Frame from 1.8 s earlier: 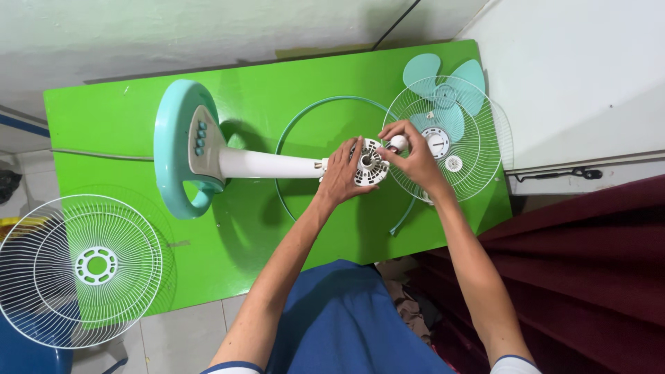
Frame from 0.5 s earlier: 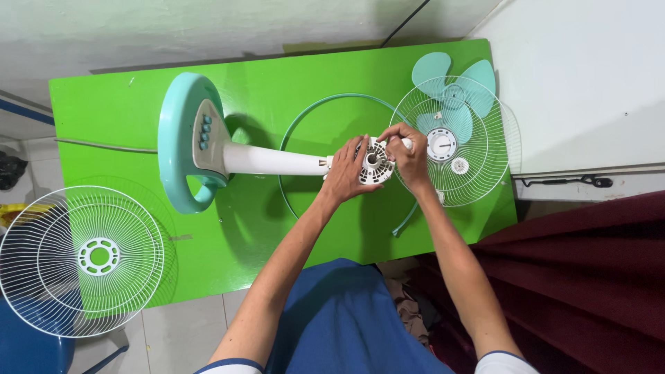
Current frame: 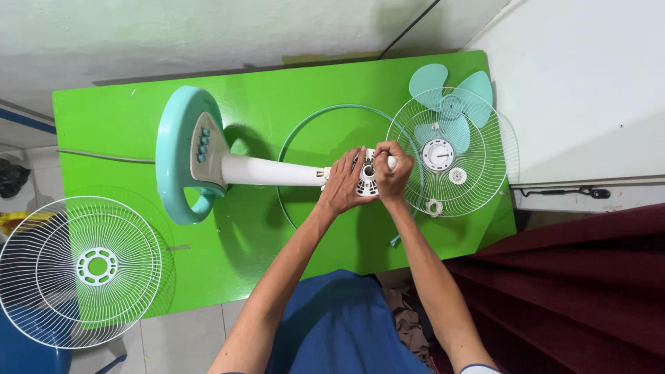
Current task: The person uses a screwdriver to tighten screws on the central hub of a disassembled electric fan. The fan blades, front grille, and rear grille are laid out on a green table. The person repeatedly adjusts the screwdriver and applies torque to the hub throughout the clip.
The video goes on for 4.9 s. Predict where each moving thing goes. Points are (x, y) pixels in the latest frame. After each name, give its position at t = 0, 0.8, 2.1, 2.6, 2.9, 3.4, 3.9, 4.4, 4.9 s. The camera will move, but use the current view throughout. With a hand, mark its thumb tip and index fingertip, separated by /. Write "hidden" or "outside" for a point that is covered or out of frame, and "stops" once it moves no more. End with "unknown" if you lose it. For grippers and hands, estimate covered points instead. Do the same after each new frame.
white-handled screwdriver: (392, 162) (399, 157) (399, 157) (395, 152) (397, 149) (427, 131) (441, 126) (455, 114) (447, 119)
left hand: (375, 199)/(361, 148) (374, 201)/(362, 149) (382, 194)/(359, 149) (381, 188)/(355, 163) stops
right hand: (383, 154)/(375, 157) (396, 146)/(391, 145) (385, 158)/(385, 144) (379, 158)/(379, 143) (381, 156)/(382, 142) (414, 140)/(417, 133) (433, 133)/(435, 129) (454, 119)/(453, 108) (446, 122)/(443, 110)

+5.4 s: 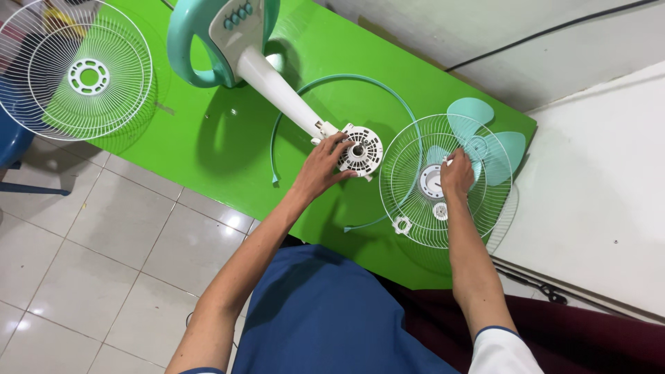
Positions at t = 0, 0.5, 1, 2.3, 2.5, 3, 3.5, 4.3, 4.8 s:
white-handled screwdriver: (441, 158) (429, 150) (387, 151) (380, 152) (384, 150) (381, 151) (381, 158) (383, 174) (384, 169)
small white plastic piece: (449, 161) (411, 142) (366, 143) (361, 144) (361, 143) (361, 146) (365, 148) stops
right hand: (445, 162)/(452, 158) (412, 146)/(416, 137) (370, 150)/(371, 137) (366, 150)/(369, 140) (369, 148)/(374, 140) (366, 151)/(371, 145) (367, 154)/(371, 148) (366, 165)/(372, 155) (370, 159)/(372, 156)

